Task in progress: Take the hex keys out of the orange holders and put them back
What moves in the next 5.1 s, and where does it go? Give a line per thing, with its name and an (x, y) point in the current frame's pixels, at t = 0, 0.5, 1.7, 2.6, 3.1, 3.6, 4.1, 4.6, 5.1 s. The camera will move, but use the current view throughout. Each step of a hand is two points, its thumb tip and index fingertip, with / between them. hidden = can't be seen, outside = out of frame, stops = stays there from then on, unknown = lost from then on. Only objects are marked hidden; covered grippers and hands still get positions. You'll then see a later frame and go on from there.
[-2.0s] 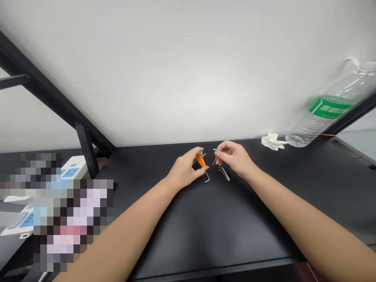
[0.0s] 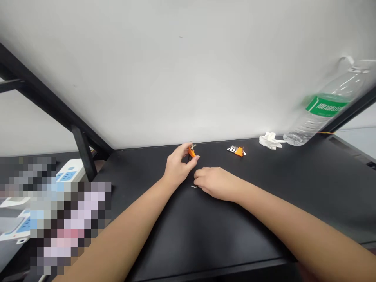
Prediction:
orange hex key holder: (192, 153) (194, 155) (199, 161) (198, 157) (200, 157) (200, 161) (201, 161) (203, 160) (198, 158)
silver hex key: (203, 167) (207, 156) (204, 156) (202, 153) (205, 155) (203, 158) (204, 159) hidden hidden
left hand: (196, 157)/(193, 145) (199, 160)/(198, 150) (203, 165)/(204, 153) (200, 162)/(201, 149) (204, 165)/(202, 148) (206, 167)/(203, 151) (205, 167)/(205, 151) (208, 167)/(203, 147) (204, 163)/(202, 154)

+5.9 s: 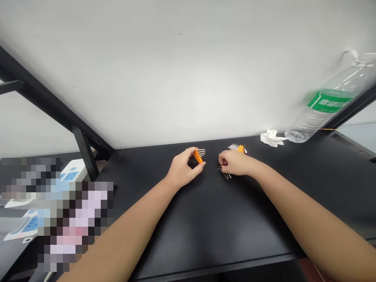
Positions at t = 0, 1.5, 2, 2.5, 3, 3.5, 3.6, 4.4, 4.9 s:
silver hex key: (222, 168) (208, 157) (208, 154) (209, 154) (201, 154) hidden hidden hidden hidden
thin silver hex key: (229, 175) (229, 175) (229, 175) (229, 175) (229, 175) (229, 175) (219, 173) (206, 154) (202, 157)
right hand: (226, 169)/(225, 168) (208, 151)/(210, 154) (212, 148)/(213, 150) (211, 148)/(213, 151) (206, 160)/(198, 157) (225, 165)/(225, 166) (226, 167)/(226, 167) (215, 148)/(216, 147) (210, 151)/(211, 151)

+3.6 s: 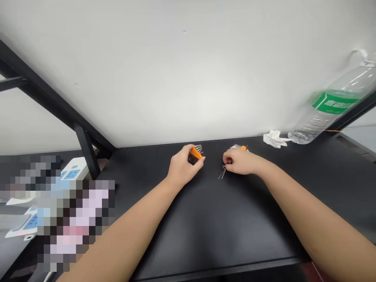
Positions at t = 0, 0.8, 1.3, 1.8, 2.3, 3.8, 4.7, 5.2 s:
orange hex key holder: (196, 154) (197, 154) (200, 154) (200, 154) (200, 156) (200, 156) (201, 156) (203, 158)
thin silver hex key: (223, 173) (213, 154) (211, 157) (211, 156) (211, 156) hidden hidden hidden
thin silver hex key: (220, 175) (220, 175) (220, 175) (220, 175) (220, 175) (211, 164) stops
left hand: (203, 158)/(196, 148) (204, 160)/(198, 149) (204, 161)/(199, 149) (204, 160)/(199, 149) (204, 161)/(200, 150) (205, 163)/(201, 151) stops
right hand: (229, 167)/(228, 167) (219, 148)/(219, 147) (213, 150)/(214, 151) (214, 149)/(215, 150) (214, 148)/(216, 151) (219, 171)/(219, 171) (217, 165)/(211, 164) (216, 163)/(211, 163)

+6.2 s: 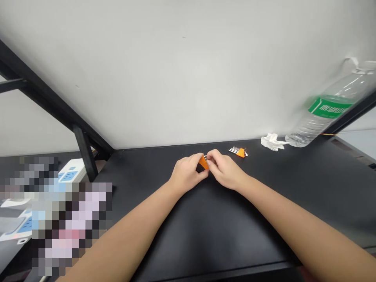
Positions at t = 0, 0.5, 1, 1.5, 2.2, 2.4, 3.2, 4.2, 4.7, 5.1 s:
orange hex key holder: (203, 163) (198, 157) (201, 158) (200, 160) (194, 152) stops
orange hex key holder: (241, 152) (241, 152) (241, 152) (230, 155) (217, 158) (209, 165) (204, 166) stops
silver hex key: hidden hidden hidden hidden hidden hidden hidden (211, 162) (217, 166) (218, 166)
left hand: (205, 168)/(204, 157) (203, 163)/(198, 152) (204, 165)/(200, 153) (203, 166)/(201, 155) (201, 163)/(200, 153) (210, 173)/(204, 166) (207, 171)/(201, 165) stops
right hand: (210, 163)/(209, 164) (212, 161)/(209, 166) (210, 163)/(211, 167) (221, 154)/(219, 157) (218, 158)/(218, 154) (215, 164)/(214, 163) (218, 168)/(220, 165) (221, 166)/(218, 163) (223, 165)/(220, 165) (213, 165)/(213, 166)

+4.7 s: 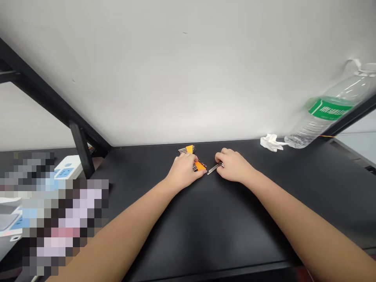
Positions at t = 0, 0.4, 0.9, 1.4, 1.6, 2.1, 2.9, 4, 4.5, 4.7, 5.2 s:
silver hex key: hidden (206, 164) (216, 159) (216, 163) (221, 162) hidden hidden hidden hidden hidden hidden
silver hex key: hidden hidden hidden hidden hidden (210, 166) (216, 170) stops
thin silver hex key: hidden hidden hidden hidden hidden hidden hidden hidden hidden (208, 160) (223, 160)
left hand: (205, 171)/(198, 164) (205, 169)/(199, 164) (205, 170)/(198, 165) (205, 170)/(198, 165) (205, 170)/(197, 165) (205, 170)/(197, 165) (204, 170)/(196, 165) (204, 170)/(197, 163) (203, 166)/(202, 156) stops
right hand: (221, 165)/(219, 164) (211, 164)/(211, 166) (223, 166)/(219, 158) (226, 160)/(222, 163) (230, 163)/(230, 164) (221, 171)/(215, 171) (227, 171)/(219, 171) (227, 171)/(225, 168) (209, 163)/(205, 165) (212, 163)/(212, 165) (229, 162)/(227, 160)

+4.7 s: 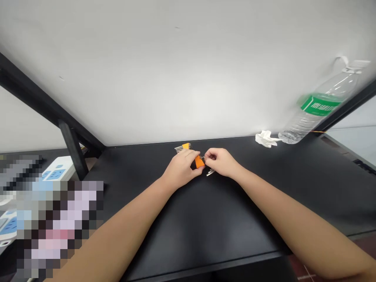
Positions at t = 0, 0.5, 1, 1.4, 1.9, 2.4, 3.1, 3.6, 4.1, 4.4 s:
thin silver hex key: (204, 157) (219, 157) (212, 164) hidden hidden hidden hidden hidden hidden hidden
thin silver hex key: hidden hidden hidden hidden hidden (207, 156) (214, 164) (215, 165) hidden hidden
left hand: (201, 166)/(200, 155) (200, 165)/(198, 156) (200, 165)/(196, 159) (204, 167)/(201, 160) (205, 167)/(203, 159) (203, 167)/(204, 154) (200, 164)/(200, 151) (201, 166)/(201, 150) (203, 168)/(203, 146) (202, 168)/(202, 147)
right hand: (208, 161)/(207, 163) (225, 159)/(223, 157) (215, 166)/(214, 163) (207, 164)/(204, 160) (207, 161)/(204, 158) (210, 161)/(206, 156) (227, 165)/(222, 167) (222, 160)/(218, 163) (209, 161)/(205, 159) (214, 159)/(208, 156)

